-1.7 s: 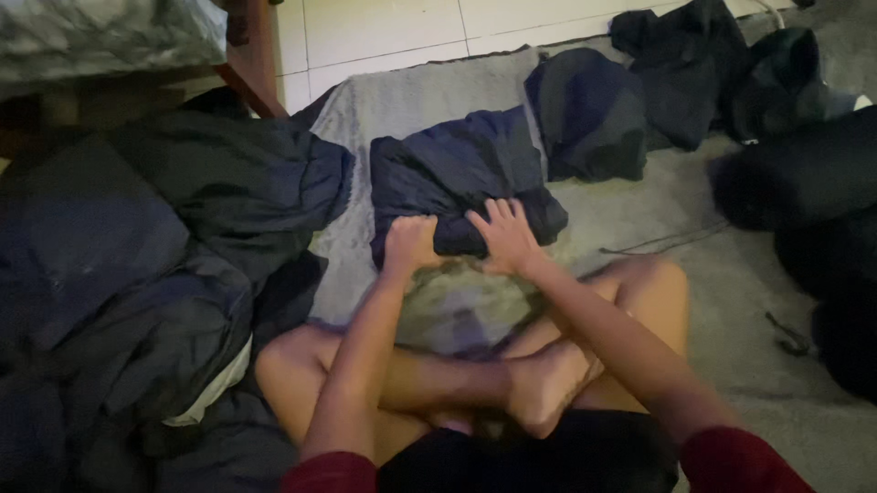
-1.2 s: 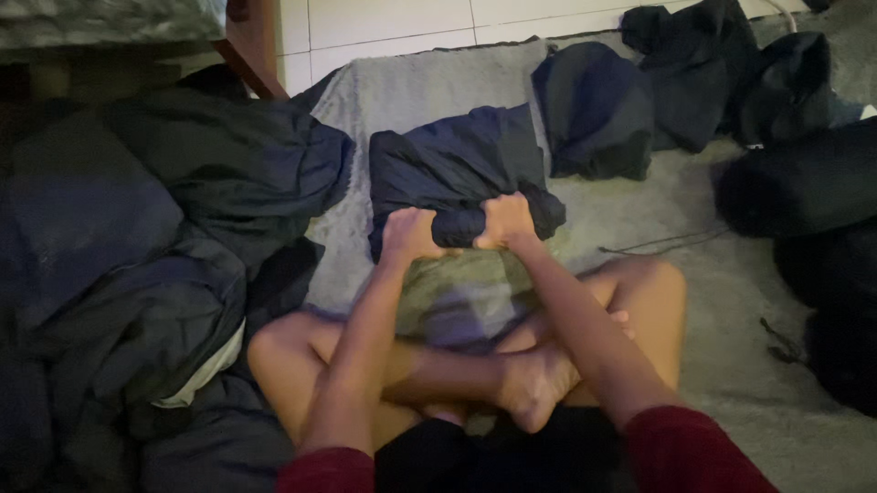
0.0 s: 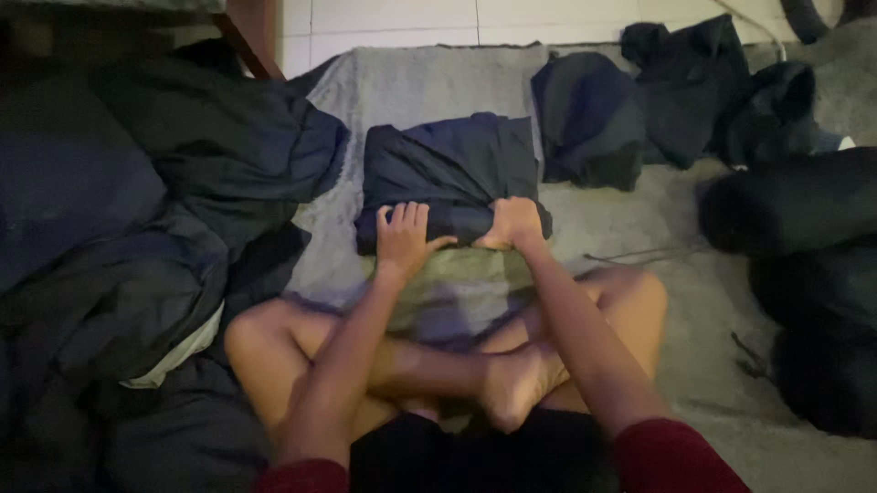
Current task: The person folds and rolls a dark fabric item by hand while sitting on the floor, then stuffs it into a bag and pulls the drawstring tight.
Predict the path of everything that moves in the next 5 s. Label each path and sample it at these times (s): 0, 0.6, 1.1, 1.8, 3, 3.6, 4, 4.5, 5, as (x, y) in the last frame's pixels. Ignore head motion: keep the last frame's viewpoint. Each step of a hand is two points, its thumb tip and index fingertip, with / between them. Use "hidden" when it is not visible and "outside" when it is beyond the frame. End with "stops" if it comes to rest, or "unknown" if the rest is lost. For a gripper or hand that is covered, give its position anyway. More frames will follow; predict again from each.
dark fabric item: (452, 189) (452, 181) (452, 185) (448, 201) (450, 203) (450, 209) (451, 209) (447, 211) (445, 204)
left hand: (458, 249)/(427, 212) (459, 205)/(423, 214) (460, 202)/(424, 225) (440, 278)/(430, 216) (444, 264)/(431, 201) (425, 263)/(427, 214) (425, 261)/(427, 213) (407, 261)/(397, 212) (410, 241)/(398, 199)
right hand: (473, 252)/(493, 231) (471, 236)/(496, 223) (469, 249)/(488, 211) (467, 236)/(476, 232) (451, 257)/(473, 227) (467, 257)/(468, 218) (484, 260)/(485, 209) (494, 251)/(500, 235) (489, 242)/(492, 212)

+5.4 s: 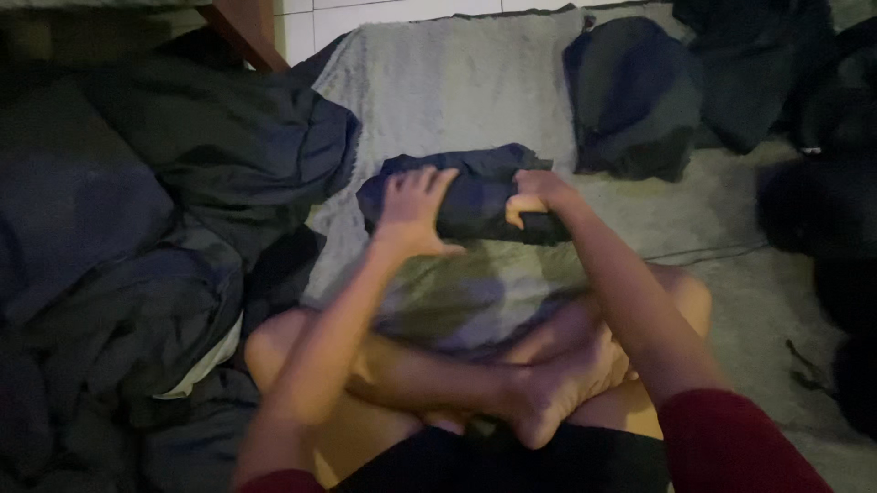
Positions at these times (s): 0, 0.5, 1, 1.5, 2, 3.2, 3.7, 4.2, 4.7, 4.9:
dark fabric item: (466, 199) (473, 217) (470, 210) (470, 203) (472, 202) (496, 204) (588, 177) (601, 192) (549, 192) (498, 214)
dark drawstring bag: (634, 99) (634, 99) (634, 99) (634, 99) (634, 99) (634, 99) (634, 99) (610, 74) (489, 95) (428, 133)
left hand: (451, 258)/(447, 186) (471, 262)/(459, 223) (469, 268)/(470, 201) (485, 238)/(470, 199) (488, 233)/(465, 207) (473, 212)/(456, 157) (523, 193)/(533, 131) (602, 153)/(620, 141) (459, 70)/(453, 72) (448, 111)/(422, 133)
right hand: (511, 243)/(517, 209) (511, 286)/(499, 210) (483, 234)/(496, 214) (486, 223)/(494, 202) (485, 228)/(523, 233) (498, 215)/(501, 181) (568, 198)/(610, 164) (607, 172)/(627, 166) (529, 198)/(568, 154) (478, 253)/(504, 183)

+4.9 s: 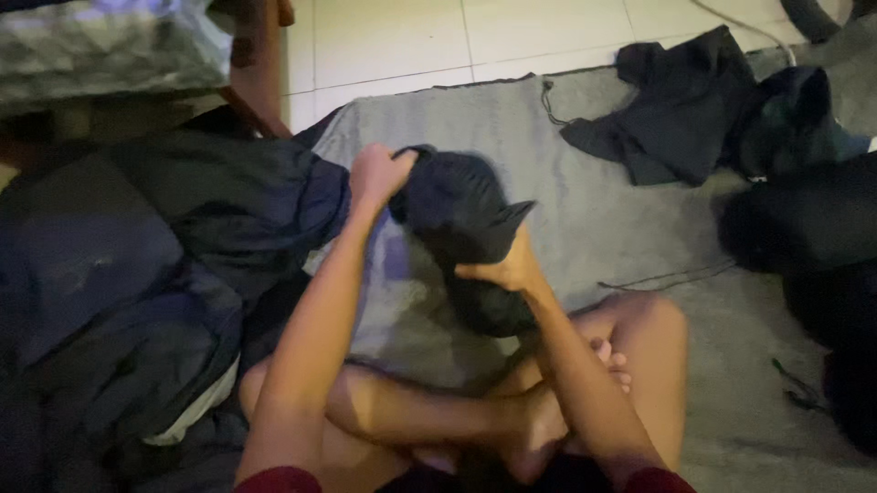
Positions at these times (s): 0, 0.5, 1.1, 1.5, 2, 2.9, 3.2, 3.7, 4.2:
dark fabric item: (474, 241) (440, 257) (448, 252) (466, 256) (478, 275) (480, 285) (485, 294) (490, 296) (495, 295)
dark drawstring bag: (411, 178) (356, 211) (363, 213) (397, 194) (409, 180) (432, 189) (438, 197) (438, 204) (443, 211)
left hand: (425, 157)/(405, 177) (413, 181)/(403, 189) (410, 173)/(400, 182) (406, 181)/(399, 189) (409, 220)/(404, 207) (481, 245)/(491, 230) (487, 297)/(459, 252) (503, 295)/(458, 247) (509, 331)/(465, 279)
right hand: (458, 277)/(479, 215) (419, 304)/(433, 213) (438, 290)/(438, 215) (443, 270)/(461, 228) (438, 241)/(470, 217) (475, 217)/(505, 205) (469, 216)/(490, 201) (479, 198)/(491, 199) (491, 234)/(483, 206)

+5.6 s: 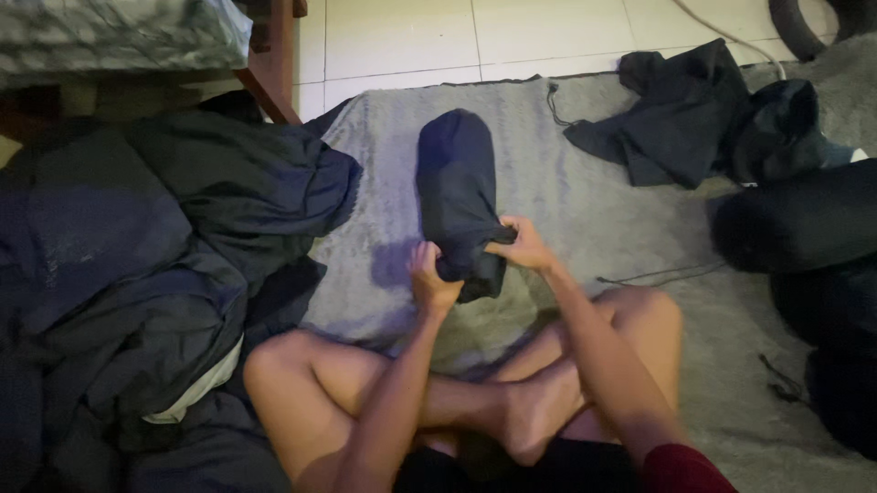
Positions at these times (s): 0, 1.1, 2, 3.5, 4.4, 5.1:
left hand: (462, 284)/(443, 261) (479, 266)/(456, 243) (460, 264)/(436, 274) (418, 151)/(388, 140) (440, 231)/(405, 188) (446, 275)/(441, 234)
right hand: (474, 252)/(484, 242) (468, 260)/(478, 222) (479, 290)/(487, 241) (523, 239)/(530, 208) (462, 248)/(489, 205) (486, 230)/(498, 230)

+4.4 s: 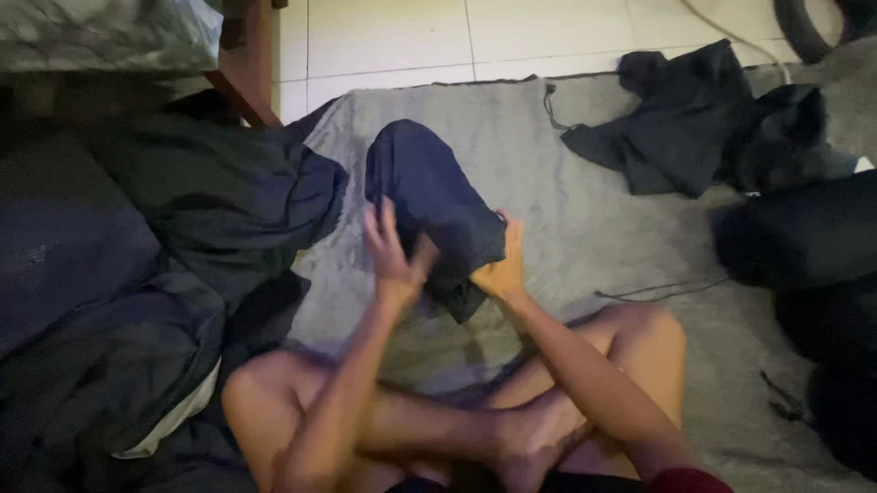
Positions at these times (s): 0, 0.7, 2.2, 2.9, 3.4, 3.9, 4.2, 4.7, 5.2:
dark drawstring bag: (433, 205) (437, 203) (424, 189) (411, 199) (436, 205) (434, 229) (429, 252) (450, 290) (453, 290)
left hand: (431, 248)/(394, 203) (438, 291)/(433, 248) (456, 272)/(441, 233) (424, 260)/(422, 280) (449, 297)/(419, 262) (427, 292)/(428, 292) (419, 316)/(424, 326) (448, 350)/(414, 316) (441, 363)/(444, 319)
right hand: (455, 264)/(484, 218) (480, 245)/(493, 245) (447, 268)/(459, 254) (440, 284)/(467, 237) (467, 278)/(469, 270) (464, 301)/(471, 307) (447, 332)/(470, 321) (466, 352)/(472, 354) (475, 360)/(490, 333)

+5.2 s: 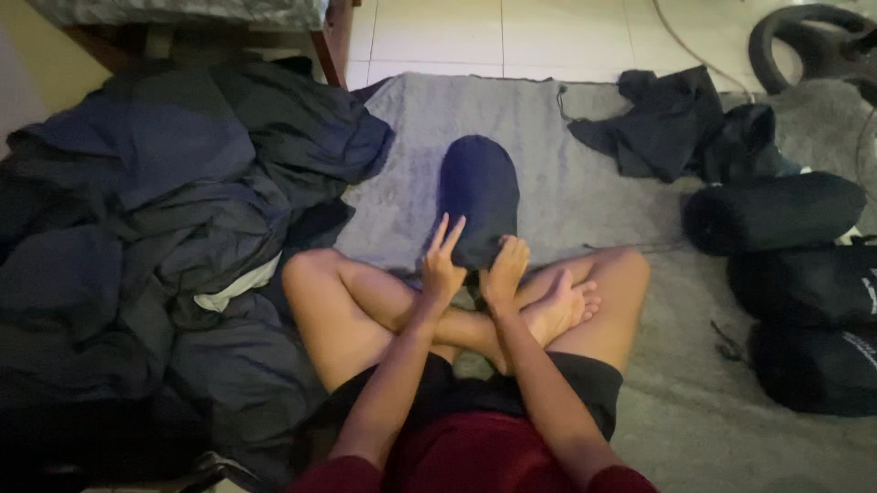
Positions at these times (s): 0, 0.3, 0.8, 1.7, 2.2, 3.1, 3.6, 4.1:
dark drawstring bag: (478, 203) (475, 195) (469, 178) (475, 194) (465, 200) (458, 189) (460, 189) (479, 200)
left hand: (462, 258)/(471, 215) (465, 247)/(477, 236) (460, 237)/(466, 226) (464, 154)/(473, 126) (485, 169)/(480, 165) (476, 165)/(487, 153) (476, 167)/(487, 152) (509, 171)/(515, 176)
right hand: (486, 269)/(501, 241) (484, 250)/(489, 257) (500, 240)/(507, 215) (481, 142)/(499, 153) (503, 109)/(519, 129) (494, 141)/(512, 157) (487, 148)/(502, 162) (519, 122)/(535, 142)

